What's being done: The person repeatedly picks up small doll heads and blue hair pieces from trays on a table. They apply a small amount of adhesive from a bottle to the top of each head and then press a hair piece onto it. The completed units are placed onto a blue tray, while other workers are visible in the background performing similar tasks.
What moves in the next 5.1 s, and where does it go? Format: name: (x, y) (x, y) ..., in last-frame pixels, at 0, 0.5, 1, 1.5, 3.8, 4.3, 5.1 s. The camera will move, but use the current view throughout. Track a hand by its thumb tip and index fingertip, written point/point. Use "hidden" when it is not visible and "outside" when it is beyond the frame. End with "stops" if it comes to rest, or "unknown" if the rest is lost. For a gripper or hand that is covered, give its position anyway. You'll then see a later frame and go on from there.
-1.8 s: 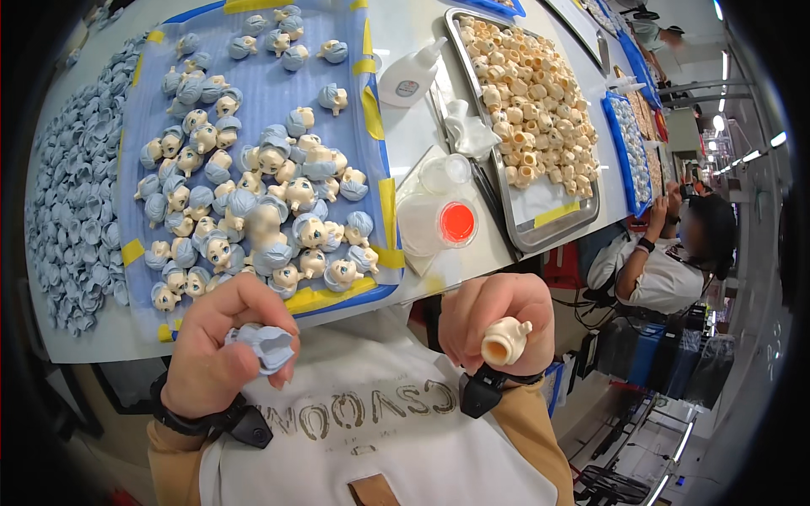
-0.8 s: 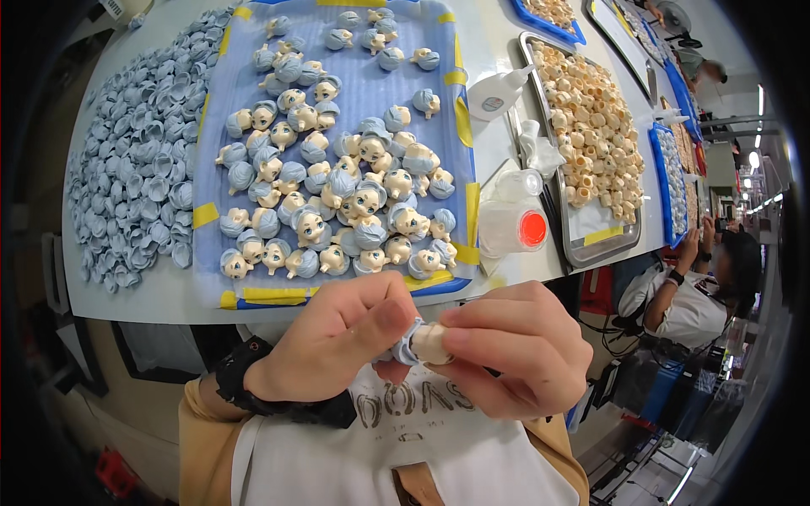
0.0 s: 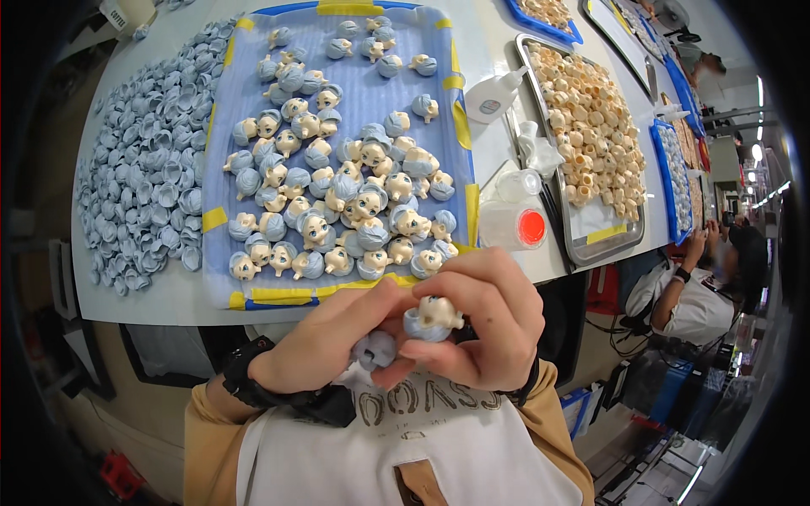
cream doll head: (437, 315) (454, 373) (379, 359) hidden (231, 243) (231, 243) hidden
blue hair piece: (424, 329) (445, 393) (381, 378) hidden hidden hidden hidden
cream doll head: hidden hidden hidden hidden (561, 276) (554, 265) (538, 272)
blue hair piece: hidden hidden hidden (223, 318) (344, 336) (372, 326) hidden
left hand: (391, 280)/(422, 334) (431, 402)/(427, 382) (369, 388)/(379, 333) (219, 341)/(240, 258) (363, 360)/(377, 352) (358, 355)/(391, 331) (486, 254)/(508, 186)
right hand: (397, 344)/(428, 283) (409, 428)/(425, 344) (420, 430)/(432, 299) (599, 232)/(605, 210) (552, 290)/(577, 260) (548, 276)/(569, 252) (530, 288)/(547, 263)

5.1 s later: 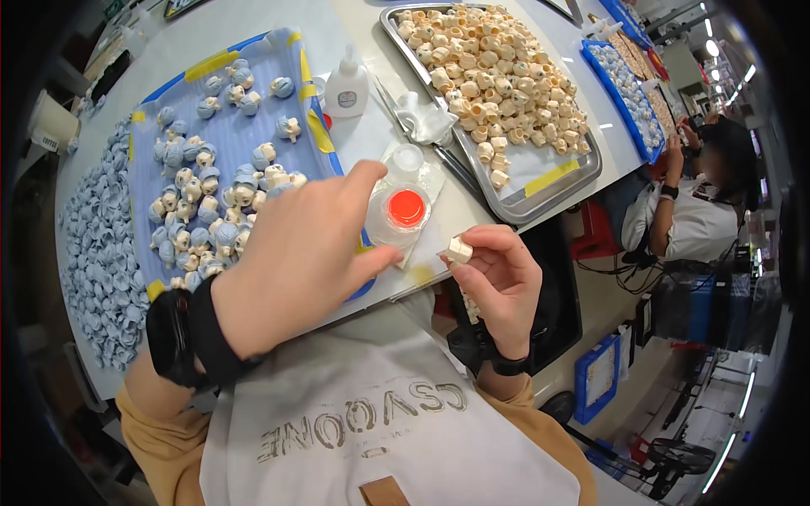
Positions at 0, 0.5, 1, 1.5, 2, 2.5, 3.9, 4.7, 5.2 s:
cream doll head: (458, 250) (458, 249) (446, 249) (456, 243) (465, 229) (460, 220) (446, 218) (443, 222) (455, 232)
left hand: (381, 252)/(377, 174) (400, 235)/(396, 185) (400, 233)/(398, 190) stops
right hand: (455, 270)/(465, 237) (453, 270)/(464, 236) (447, 267)/(451, 233) (453, 263)/(462, 226) (458, 247)/(477, 217) (466, 227)/(471, 212) (448, 232)/(458, 204) (449, 214)/(455, 223) (470, 209)/(449, 239)

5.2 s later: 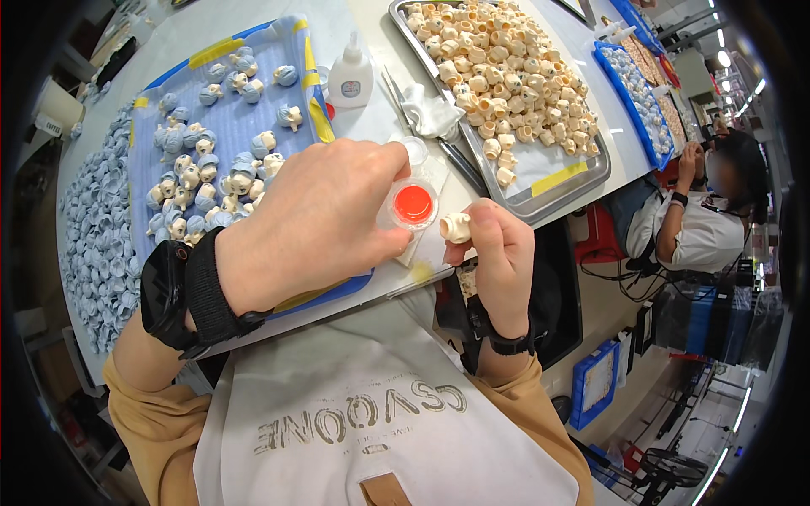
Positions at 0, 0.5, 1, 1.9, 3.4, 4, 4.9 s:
cream doll head: (456, 228) (484, 332) (361, 364) (303, 384) hidden hidden hidden
blue hair piece: hidden (283, 332) (271, 352) (254, 365) (142, 234) stops
blue hair piece: hidden hidden hidden hidden (241, 354) (291, 362) hidden
left hand: (399, 224)/(392, 180) (290, 352)/(327, 306) (250, 349)/(308, 308) (266, 370)/(287, 366) (236, 347)/(267, 321) (302, 383)/(327, 371) (291, 375)/(316, 372)
right hand: (473, 204)/(449, 235) (493, 359)/(478, 299) (356, 396)/(354, 340) (321, 393)/(288, 374) (514, 183)/(516, 162) (318, 360)/(289, 359) (314, 378)/(279, 353)

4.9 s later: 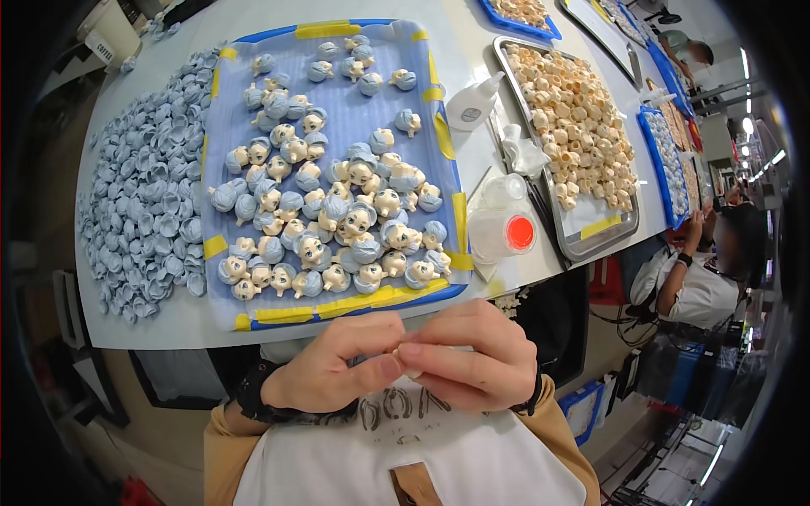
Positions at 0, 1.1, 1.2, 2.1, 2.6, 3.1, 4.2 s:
cream doll head: (408, 363) (528, 235) (528, 236) (539, 237) (411, 341) (390, 354) hidden
blue hair piece: hidden (375, 335) (374, 331) (392, 327) (389, 340) (375, 354) hidden
left hand: (401, 369)/(411, 368) (382, 364)/(392, 320) (382, 356)/(391, 311) (390, 354)/(386, 299) (395, 368)/(394, 312) (384, 382)/(366, 310) (315, 293)/(327, 252)
right hand: (415, 373)/(410, 347) (530, 245)/(537, 220) (532, 247)/(542, 222) (542, 250)/(552, 223) (416, 361)/(425, 327) (393, 398)/(394, 331) (502, 269)/(529, 209)

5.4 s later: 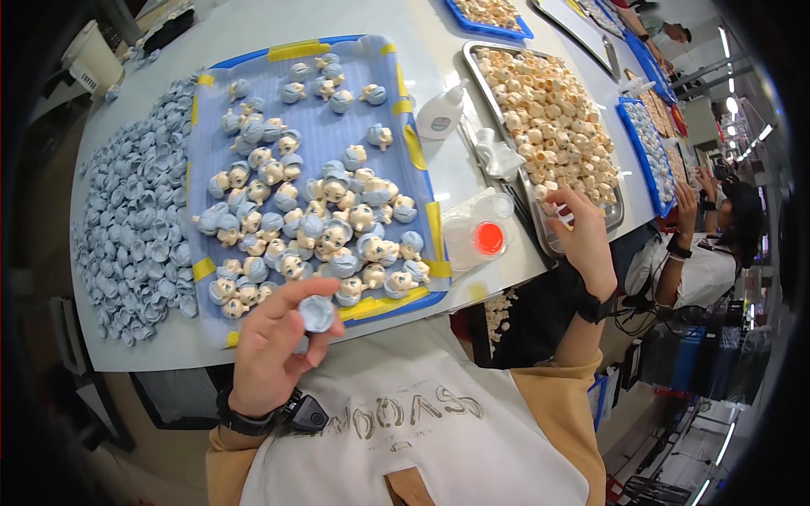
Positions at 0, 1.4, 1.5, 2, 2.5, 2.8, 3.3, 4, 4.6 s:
cream doll head: (549, 207) (384, 357) (394, 362) (504, 244) (507, 249) (520, 252) (509, 242) stops
blue hair piece: (316, 312) (369, 364) (374, 366) (384, 359) (377, 347) stops
blue hair piece: (299, 343) hidden hidden (333, 368) (325, 359) stops
left hand: (288, 314)/(327, 281) (375, 364)/(391, 359) (378, 367)/(396, 359) (380, 380)/(396, 342) (376, 370)/(374, 322) (375, 373)/(373, 323) stops
right hand: (552, 220)/(552, 200) (400, 373)/(383, 356) (416, 374)/(400, 356) (508, 253)/(509, 228) (511, 260)/(519, 239) (516, 263)/(530, 242) (513, 255)/(518, 230) (507, 252)/(499, 220) (508, 256)/(509, 229)

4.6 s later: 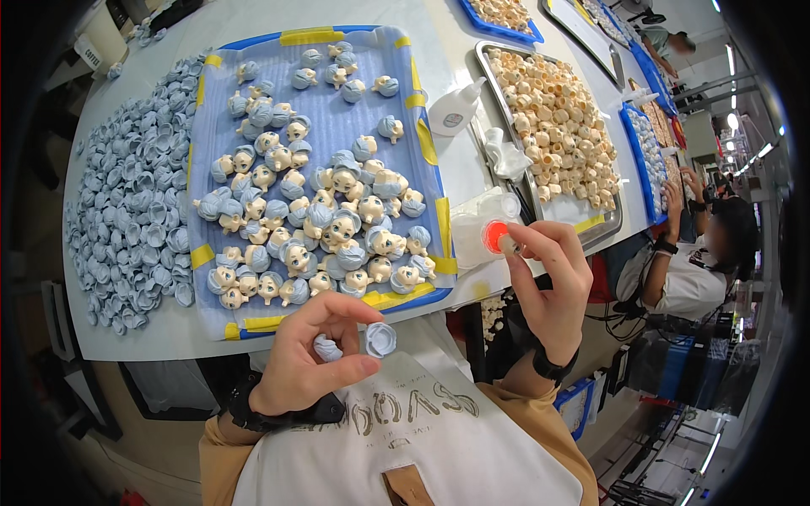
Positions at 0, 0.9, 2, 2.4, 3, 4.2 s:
cream doll head: (510, 243) (429, 345) (252, 187) hidden hidden hidden
blue hair piece: (378, 339) (389, 335) (270, 201) hidden hidden hidden
cream doll head: hidden hidden hidden (560, 200) (390, 374) (515, 275)
blue hair piece: (327, 348) (330, 347) (257, 304) (326, 327) hidden (385, 326)
left hand: (378, 365)/(373, 315) (388, 364)/(377, 317) (259, 241)/(253, 191) (333, 342)/(356, 292) (374, 366)/(406, 355) (377, 358)/(385, 307)
right hand: (514, 256)/(517, 229) (439, 355)/(440, 329) (590, 233)/(595, 211) (559, 205)/(560, 191) (393, 369)/(389, 351) (502, 292)/(518, 270)

